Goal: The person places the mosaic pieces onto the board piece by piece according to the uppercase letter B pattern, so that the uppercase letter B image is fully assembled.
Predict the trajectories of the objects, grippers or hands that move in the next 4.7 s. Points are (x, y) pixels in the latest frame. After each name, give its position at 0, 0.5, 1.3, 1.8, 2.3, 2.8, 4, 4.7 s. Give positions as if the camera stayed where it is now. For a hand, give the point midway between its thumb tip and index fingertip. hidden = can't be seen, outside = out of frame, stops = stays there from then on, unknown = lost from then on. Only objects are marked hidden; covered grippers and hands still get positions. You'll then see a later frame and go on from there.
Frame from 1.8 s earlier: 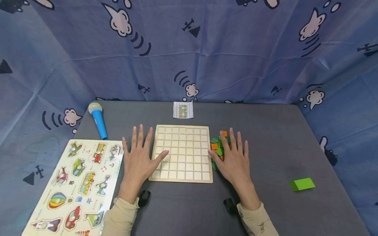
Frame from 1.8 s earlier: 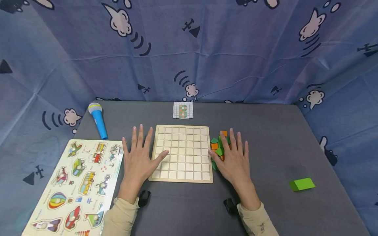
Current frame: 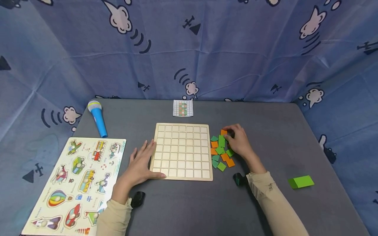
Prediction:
orange square tile: (224, 132) (217, 130) (184, 133) (177, 133) stops
light green square tile: (221, 138) (221, 138) (221, 138) (221, 138) (221, 138) (221, 138) (222, 144) (227, 144)
right hand: (230, 132) (223, 129) (191, 132) (185, 132) (182, 133) (188, 135) (220, 142) (228, 143)

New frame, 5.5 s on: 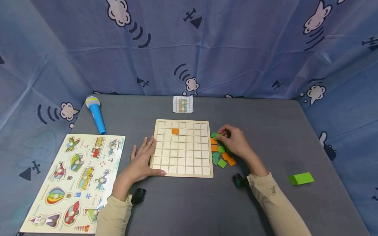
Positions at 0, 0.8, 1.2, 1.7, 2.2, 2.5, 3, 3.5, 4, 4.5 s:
light green square tile: (219, 136) (189, 131) (183, 130) stops
dark green quarter-circle tile: (214, 135) (214, 135) (214, 135) (214, 135) (214, 135) (214, 135) (214, 135) (217, 136) (211, 129) (195, 130)
right hand: (223, 136) (196, 130) (190, 128) (189, 129) (191, 131) (204, 131) (223, 130) (223, 135) (216, 129) (201, 129)

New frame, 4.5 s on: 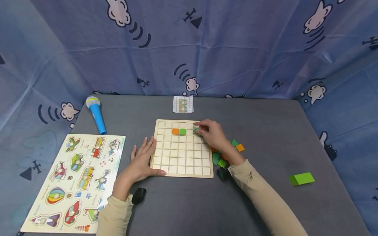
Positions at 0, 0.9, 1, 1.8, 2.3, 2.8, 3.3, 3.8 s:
orange square tile: (214, 141) (214, 141) (214, 141) (214, 141) (214, 141) (216, 141) (206, 138) (196, 138)
right hand: (201, 129) (197, 131) (197, 131) (214, 135) (219, 140) (220, 142) (212, 136) (203, 136)

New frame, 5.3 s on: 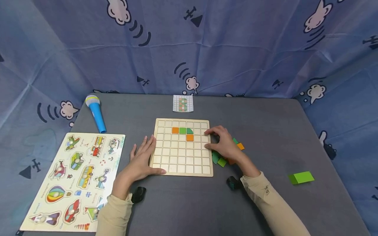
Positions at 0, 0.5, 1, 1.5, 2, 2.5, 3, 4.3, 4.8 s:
dark green quarter-circle tile: (215, 154) (215, 154) (217, 150) (218, 147) (214, 144) (200, 141) (191, 145) stops
right hand: (211, 140) (219, 148) (223, 146) (223, 148) (217, 146) (205, 142) (198, 144) (207, 147) (220, 151)

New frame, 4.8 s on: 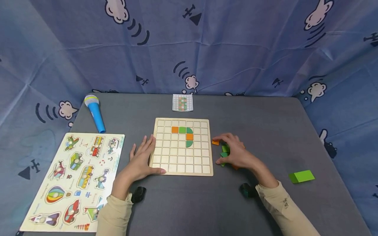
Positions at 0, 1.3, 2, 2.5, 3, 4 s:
light green square tile: (225, 149) (219, 150) (187, 142) (181, 144) stops
right hand: (220, 150) (225, 149) (193, 142) (187, 142) (190, 145) (227, 151)

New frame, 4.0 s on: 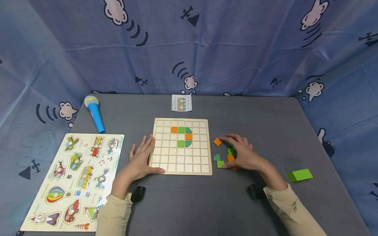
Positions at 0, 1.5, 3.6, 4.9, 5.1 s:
orange square tile: (217, 142) (217, 141) (174, 143) stops
light green square tile: (231, 151) (224, 146) (221, 144) stops
right hand: (226, 151) (227, 146) (182, 144) (216, 144) (223, 148)

